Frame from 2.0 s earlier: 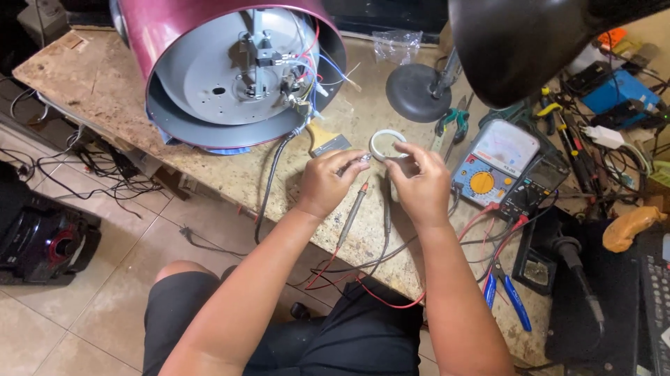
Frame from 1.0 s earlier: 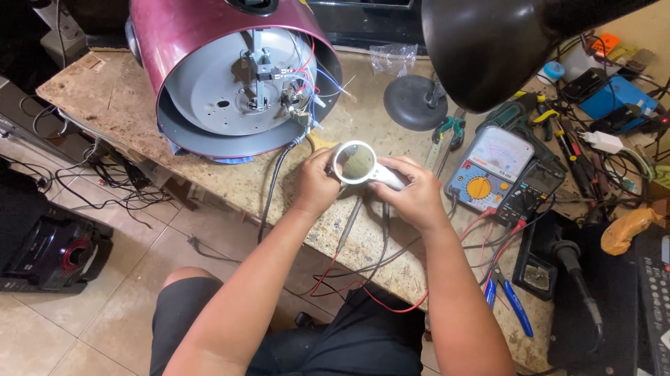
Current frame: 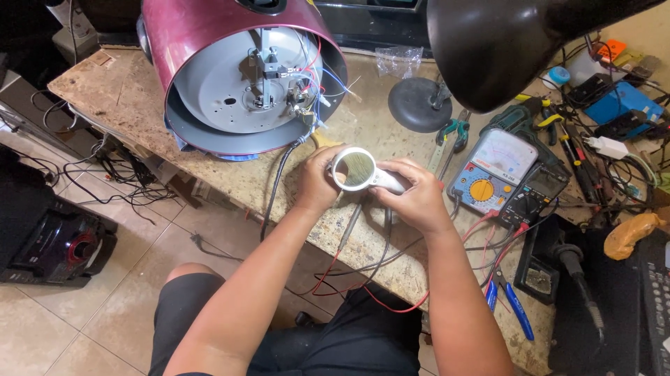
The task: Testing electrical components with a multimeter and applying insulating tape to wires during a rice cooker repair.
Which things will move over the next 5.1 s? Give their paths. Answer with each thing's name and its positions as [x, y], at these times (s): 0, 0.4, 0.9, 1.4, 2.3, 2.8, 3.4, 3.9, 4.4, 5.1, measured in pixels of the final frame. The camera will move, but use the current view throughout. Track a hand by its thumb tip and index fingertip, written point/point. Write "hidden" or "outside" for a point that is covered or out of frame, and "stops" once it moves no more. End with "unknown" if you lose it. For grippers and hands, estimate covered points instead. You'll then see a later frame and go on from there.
white handheld magnifying glass: [360, 171] [360, 171] [359, 170] [358, 170] [361, 168] [361, 169] [361, 169] [361, 169] [377, 156] [387, 149]
small metal thermostat: hidden hidden hidden hidden hidden hidden hidden hidden [347, 170] [361, 187]
left hand: [343, 166]/[353, 149] [340, 167]/[351, 147] [341, 169]/[347, 148] [340, 170]/[347, 149] [339, 166]/[348, 148] [340, 167]/[348, 148] [342, 169]/[350, 149] [341, 167]/[349, 147] [351, 170]/[355, 162] [328, 162]/[332, 146]
right hand: [374, 192]/[375, 166] [373, 192]/[375, 167] [373, 191]/[377, 167] [373, 191]/[376, 166] [375, 189]/[378, 163] [375, 189]/[378, 164] [375, 189]/[378, 165] [376, 190]/[379, 166] [386, 179]/[394, 157] [392, 173]/[402, 151]

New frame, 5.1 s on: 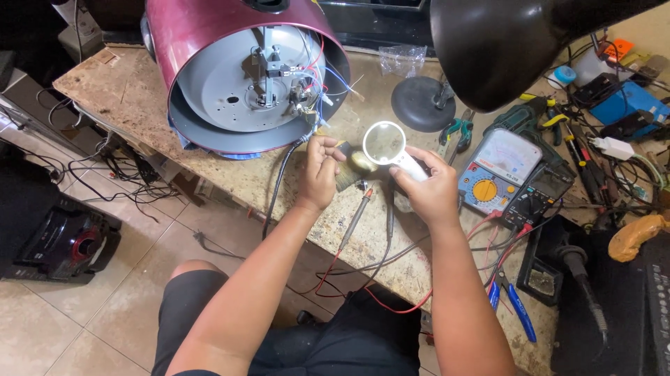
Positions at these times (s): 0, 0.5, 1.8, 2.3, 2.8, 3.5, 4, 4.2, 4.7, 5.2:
white handheld magnifying glass: [389, 148] [388, 147] [365, 169] stops
left hand: [331, 162]/[335, 145] [354, 161]/[334, 143] [348, 167]/[345, 147] [355, 159]/[347, 148] [347, 163]/[347, 149] [346, 162]/[348, 148] [352, 159]/[348, 153] [355, 159]/[348, 155] [350, 163]/[344, 157] [348, 165]/[346, 159]
right hand: [394, 172]/[405, 151] [393, 172]/[404, 150] [380, 189]/[382, 165] stops

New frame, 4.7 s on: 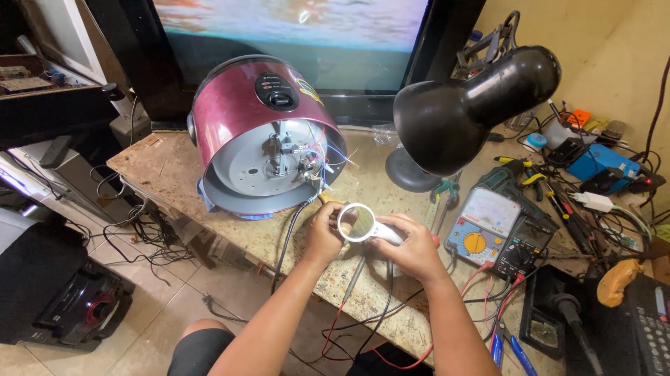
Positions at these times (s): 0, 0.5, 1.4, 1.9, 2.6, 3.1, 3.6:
white handheld magnifying glass: [362, 225] [363, 224] [364, 224] [364, 224] [364, 224] [368, 220] [390, 202]
right hand: [375, 243]/[375, 221] [375, 243]/[376, 221] [376, 242]/[376, 220] [376, 242]/[378, 220] [377, 242]/[378, 219] [380, 239]/[382, 217] [393, 224]/[403, 207]

